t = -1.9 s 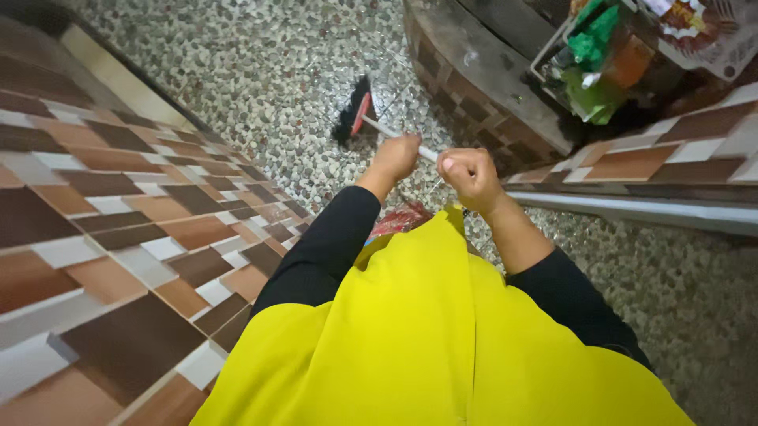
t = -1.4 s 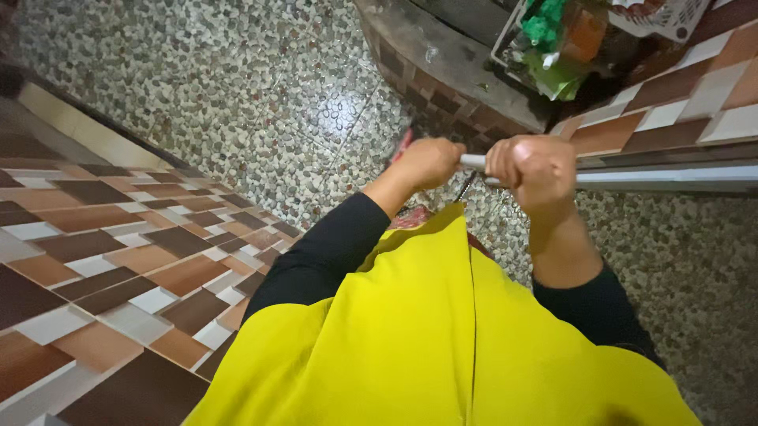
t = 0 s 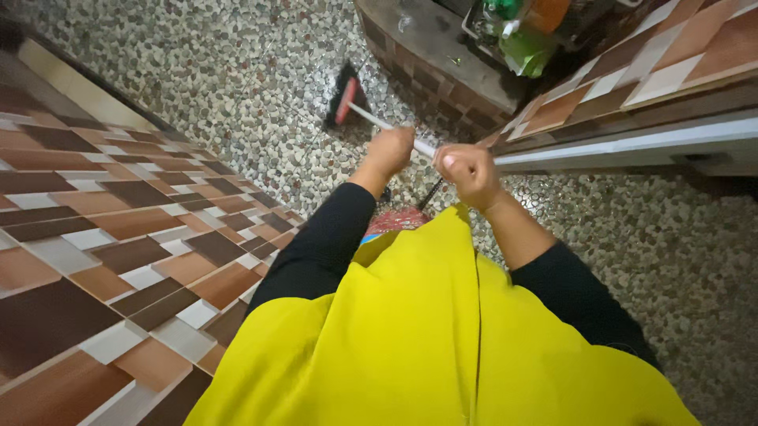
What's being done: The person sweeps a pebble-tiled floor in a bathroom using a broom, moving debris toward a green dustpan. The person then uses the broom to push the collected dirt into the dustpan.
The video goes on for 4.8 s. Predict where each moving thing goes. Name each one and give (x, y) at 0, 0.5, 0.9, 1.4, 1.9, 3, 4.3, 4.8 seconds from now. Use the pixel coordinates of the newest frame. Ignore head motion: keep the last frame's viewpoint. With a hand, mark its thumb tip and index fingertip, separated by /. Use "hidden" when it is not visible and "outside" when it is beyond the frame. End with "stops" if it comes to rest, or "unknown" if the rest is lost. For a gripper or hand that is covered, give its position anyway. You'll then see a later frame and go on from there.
broom with black bristles, red head and white handle: (349, 102) (431, 141) (353, 134) (377, 130) (339, 144) (352, 127) (311, 197) (366, 155)
left hand: (407, 144)/(408, 141) (454, 176)/(463, 176) (413, 161)/(413, 156) (427, 151)/(427, 150) (391, 167)/(390, 162) (393, 169)/(390, 152) (391, 178)/(383, 174) (420, 154)/(422, 150)
right hand: (450, 160)/(453, 178) (492, 168)/(500, 198) (454, 154)/(460, 175) (477, 152)/(485, 174) (395, 185)/(406, 187) (379, 209)/(389, 205) (423, 160)/(442, 173) (435, 146)/(440, 160)

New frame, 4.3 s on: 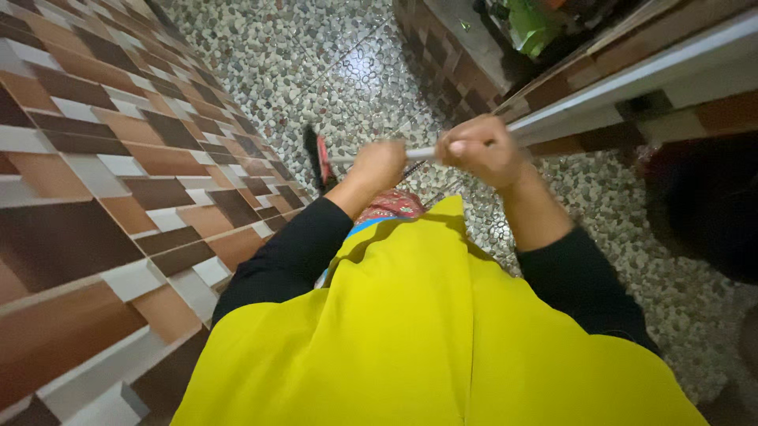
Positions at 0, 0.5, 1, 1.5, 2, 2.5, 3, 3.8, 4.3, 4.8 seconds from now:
broom with black bristles, red head and white handle: (323, 160) (388, 132) (380, 109) (402, 102) (416, 106) (421, 103) (436, 134) (421, 129) (405, 129) (437, 144)
left hand: (403, 162)/(396, 157) (437, 146)/(440, 143) (429, 132)/(430, 132) (467, 121)/(463, 117) (463, 129)/(463, 121) (478, 130)/(484, 126) (473, 155)/(477, 146) (452, 157)/(448, 157) (443, 155)/(439, 155) (456, 176)/(455, 176)
right hand: (455, 148)/(468, 167) (468, 137)/(468, 154) (454, 127)/(454, 147) (552, 97)/(539, 136) (489, 103)/(484, 127) (569, 125)/(553, 159) (496, 110)/(491, 132) (449, 123)/(456, 141) (505, 126)/(503, 160) (466, 143)/(471, 161)

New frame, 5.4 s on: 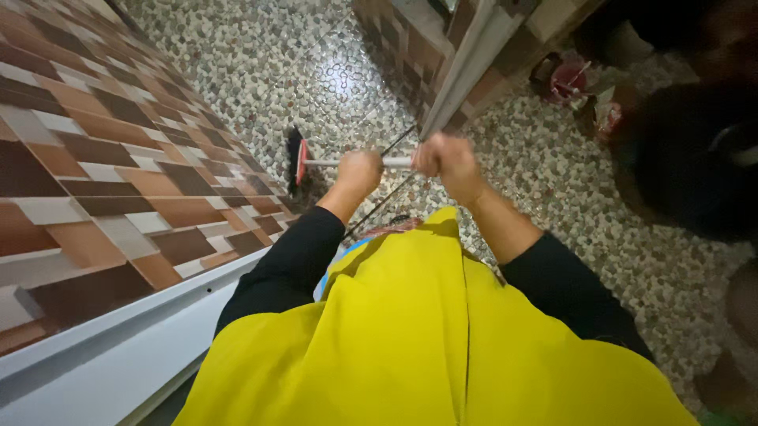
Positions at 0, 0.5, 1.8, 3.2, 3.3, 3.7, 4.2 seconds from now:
broom with black bristles, red head and white handle: (303, 162) (413, 154) (406, 191) (471, 148) (455, 132) (519, 183) (484, 139)
left hand: (380, 165)/(375, 165) (462, 193)/(464, 177) (465, 229)/(467, 219) (514, 203)/(521, 202) (490, 191)/(490, 190) (532, 220)/(536, 220) (504, 197)/(508, 194)
right hand: (441, 133)/(436, 165) (496, 183)/(497, 208) (530, 225)/(524, 254) (601, 244)/(580, 262) (563, 225)/(549, 227) (574, 231)/(558, 259) (545, 225)/(539, 253)

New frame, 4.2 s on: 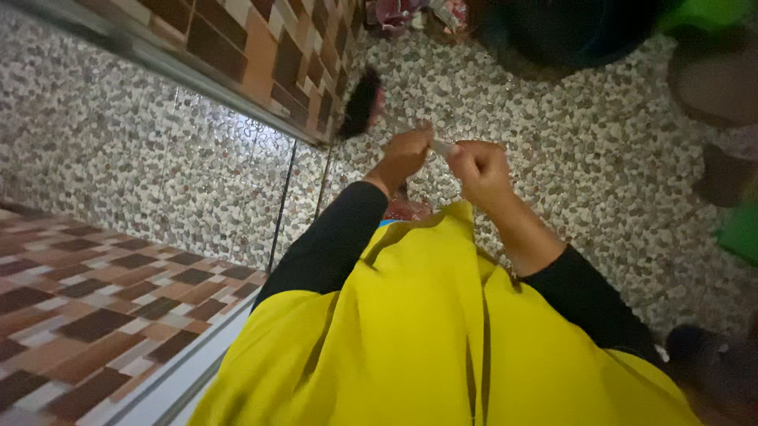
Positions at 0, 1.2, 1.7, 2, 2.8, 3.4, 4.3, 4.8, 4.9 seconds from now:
broom with black bristles, red head and white handle: (368, 104) (457, 87) (389, 99) (504, 105) (422, 125) (372, 127) (349, 169) (390, 147) (400, 140)
left hand: (430, 141)/(433, 136) (498, 130)/(493, 124) (453, 125)/(452, 124) (518, 138)/(521, 136) (464, 141)/(468, 133) (430, 140)/(431, 133) (419, 161)/(414, 157) (442, 158)/(443, 153) (446, 158)/(449, 150)
right hand: (451, 147)/(464, 175) (523, 125)/(536, 154) (496, 112)/(500, 140) (502, 123)/(498, 132) (480, 132)/(485, 143) (478, 123)/(496, 146) (455, 122)/(481, 144) (419, 154)/(435, 162) (424, 150)/(441, 164)

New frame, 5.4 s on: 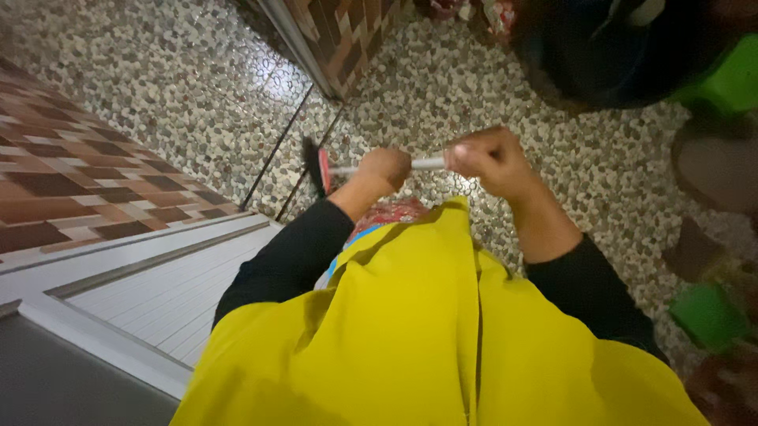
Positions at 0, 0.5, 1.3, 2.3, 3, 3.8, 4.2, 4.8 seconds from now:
broom with black bristles, red head and white handle: (323, 169) (429, 112) (434, 129) (393, 143) (410, 177) (447, 196) (547, 191) (426, 175)
left hand: (399, 172)/(401, 170) (463, 148)/(465, 142) (456, 174)/(460, 161) (422, 176)/(420, 172) (439, 195)/(437, 194) (472, 228)/(473, 224) (519, 237)/(522, 228) (456, 204)/(453, 203)
right hand: (458, 150)/(467, 173) (469, 146)/(484, 169) (444, 165)/(448, 178) (420, 179)/(431, 194) (460, 196)/(470, 209) (496, 225)/(499, 239) (554, 251)/(560, 264) (510, 218)/(509, 232)

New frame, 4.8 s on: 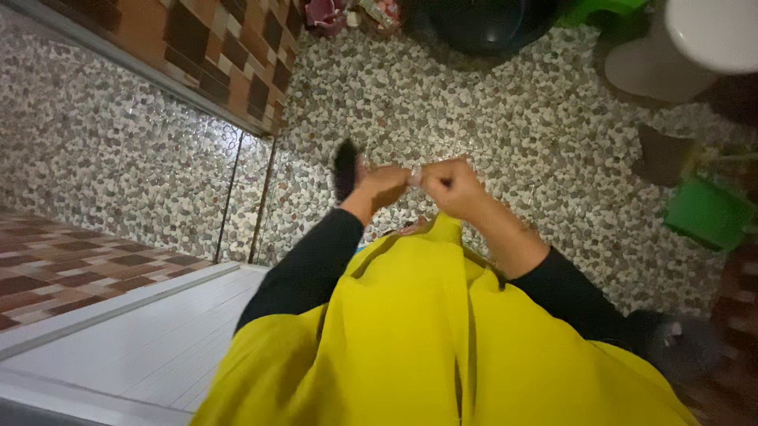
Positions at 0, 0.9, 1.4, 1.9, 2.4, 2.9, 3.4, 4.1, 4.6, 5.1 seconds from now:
broom with black bristles, red head and white handle: (349, 170) (295, 189) (369, 131) (274, 204) (338, 112) (313, 125) (332, 105) (374, 117) (277, 73) (418, 88)
left hand: (403, 185)/(402, 185) (360, 192)/(361, 191) (407, 178)/(409, 169) (347, 194)/(345, 195) (380, 157)/(381, 153) (369, 154)/(368, 152) (382, 147)/(386, 144) (402, 157)/(401, 159) (346, 120)/(346, 124) (439, 136)/(434, 140)
right hand: (422, 178)/(431, 191) (386, 183)/(410, 193) (379, 183)/(400, 190) (361, 174)/(386, 185) (356, 177)/(380, 185) (361, 159)/(375, 172) (387, 149)/(405, 172) (360, 149)/(378, 166) (366, 132)/(385, 148) (415, 137)/(433, 153)

